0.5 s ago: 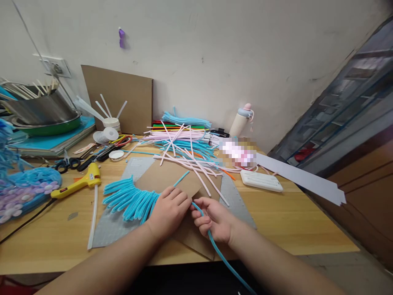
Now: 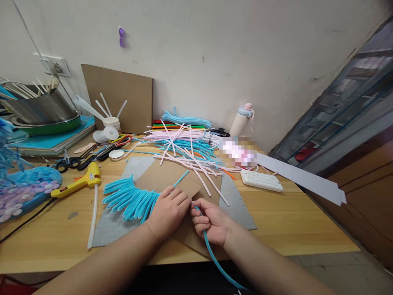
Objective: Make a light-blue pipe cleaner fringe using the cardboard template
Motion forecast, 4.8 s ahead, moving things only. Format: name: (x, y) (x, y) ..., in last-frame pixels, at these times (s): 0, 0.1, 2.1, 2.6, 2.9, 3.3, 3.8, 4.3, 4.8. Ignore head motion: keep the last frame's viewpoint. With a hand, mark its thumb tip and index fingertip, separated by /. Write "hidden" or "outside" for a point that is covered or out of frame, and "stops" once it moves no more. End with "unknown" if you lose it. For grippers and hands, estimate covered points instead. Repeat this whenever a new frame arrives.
small cardboard template: (187, 192) (187, 191) (183, 185) stops

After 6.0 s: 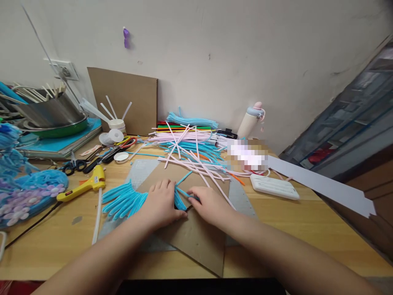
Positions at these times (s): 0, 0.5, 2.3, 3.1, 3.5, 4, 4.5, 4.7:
light-blue pipe cleaner fringe: (140, 202) (142, 199) (160, 203) (157, 200) (155, 197) (151, 191) stops
small cardboard template: (187, 192) (189, 188) (203, 225) (198, 216) (195, 209) (190, 196) stops
left hand: (185, 214)/(178, 185) (184, 202)/(179, 178) (180, 251)/(196, 194) (183, 239)/(191, 189) (184, 226)/(189, 186) (178, 205)/(183, 178) stops
right hand: (190, 199)/(185, 197) (189, 202)/(193, 206) (191, 194)/(192, 195) (196, 194)/(193, 195) (192, 190)/(191, 193) (187, 185)/(187, 189) (187, 186)/(190, 174) (188, 187)/(185, 180)

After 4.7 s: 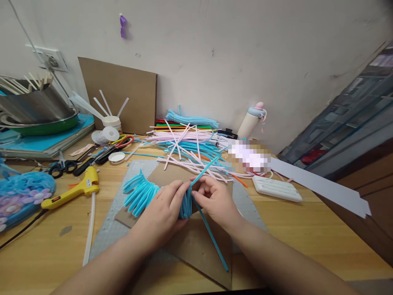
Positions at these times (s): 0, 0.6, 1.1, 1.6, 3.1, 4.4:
small cardboard template: (196, 200) (198, 202) (200, 206) (200, 208) (199, 205) (202, 208)
left hand: (182, 213)/(191, 184) (183, 214)/(192, 186) (182, 220)/(195, 188) (182, 220)/(192, 191) (183, 218)/(195, 189) (185, 219)/(198, 191)
right hand: (194, 192)/(190, 183) (195, 189)/(192, 185) (198, 192)/(197, 193) (198, 189)/(196, 196) (196, 188)/(195, 191) (200, 189)/(197, 190)

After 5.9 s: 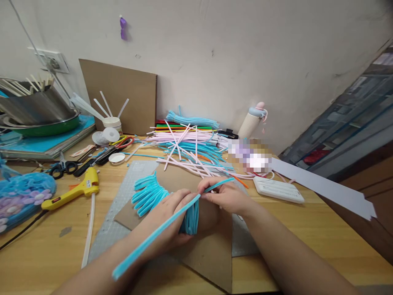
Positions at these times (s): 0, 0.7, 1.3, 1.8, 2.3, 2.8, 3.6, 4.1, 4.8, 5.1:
light-blue pipe cleaner fringe: (163, 200) (164, 200) (159, 196) (170, 214) (166, 212) (163, 214) (163, 213) (164, 216) (182, 217) (184, 219)
small cardboard template: (206, 216) (207, 214) (209, 209) (222, 222) (211, 203) (208, 203) (217, 188) (220, 182) stops
left hand: (188, 230)/(200, 196) (185, 226)/(199, 197) (188, 216)/(196, 185) (200, 195)/(199, 194) (193, 187)/(192, 190) (190, 191)/(185, 197) (189, 190)/(186, 193) (180, 205)/(176, 205) (203, 196)/(202, 194) (201, 199)/(199, 198)
right hand: (201, 195)/(199, 195) (200, 200)/(199, 199) (197, 188)/(195, 186) (200, 195)/(199, 192) (200, 186)/(201, 188) (200, 186)/(200, 188) (196, 189)/(195, 181) (188, 205)/(184, 189) (208, 195)/(204, 188) (206, 195)/(203, 191)

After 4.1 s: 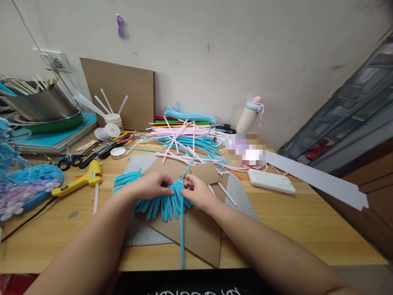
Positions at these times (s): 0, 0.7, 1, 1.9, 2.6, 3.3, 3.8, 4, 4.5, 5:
light-blue pipe cleaner fringe: (160, 202) (173, 200) (175, 202) (174, 204) stops
left hand: (174, 192)/(171, 193) (192, 182)/(192, 182) (191, 185)/(190, 185) (187, 184)/(187, 186) (189, 185)/(189, 186) (188, 185)/(189, 187) (189, 183)/(188, 186) (192, 185)/(190, 187) (190, 182)/(188, 185) (190, 182)/(189, 185)
right hand: (182, 193)/(179, 179) (196, 181)/(194, 176) (195, 181)/(193, 178) (190, 186)/(191, 185) (195, 181)/(191, 178) (196, 183)/(190, 183) (190, 188)/(193, 184) (191, 193)/(195, 187) (192, 185)/(192, 183) (190, 185)/(191, 186)

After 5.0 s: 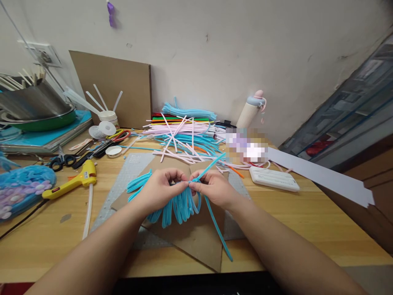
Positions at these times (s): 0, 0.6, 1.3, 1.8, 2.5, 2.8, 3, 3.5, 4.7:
light-blue pipe cleaner fringe: (168, 206) (167, 203) (166, 206) (166, 207) (166, 207) (166, 208) (166, 207) (167, 207) (162, 202)
left hand: (188, 183)/(187, 186) (188, 179)/(186, 179) (189, 183)/(187, 185) (188, 185)/(185, 186) (190, 183)/(187, 184) (189, 181)/(187, 184) (188, 180)/(186, 182) (189, 180)/(186, 183) (183, 173)/(181, 174)
right hand: (188, 185)/(189, 186) (191, 183)/(190, 175) (192, 182)/(194, 181) (192, 180)/(190, 179) (191, 180)/(190, 180) (189, 181)/(188, 180) (190, 182)/(187, 181) (189, 183)/(188, 184) (186, 187)/(188, 189)

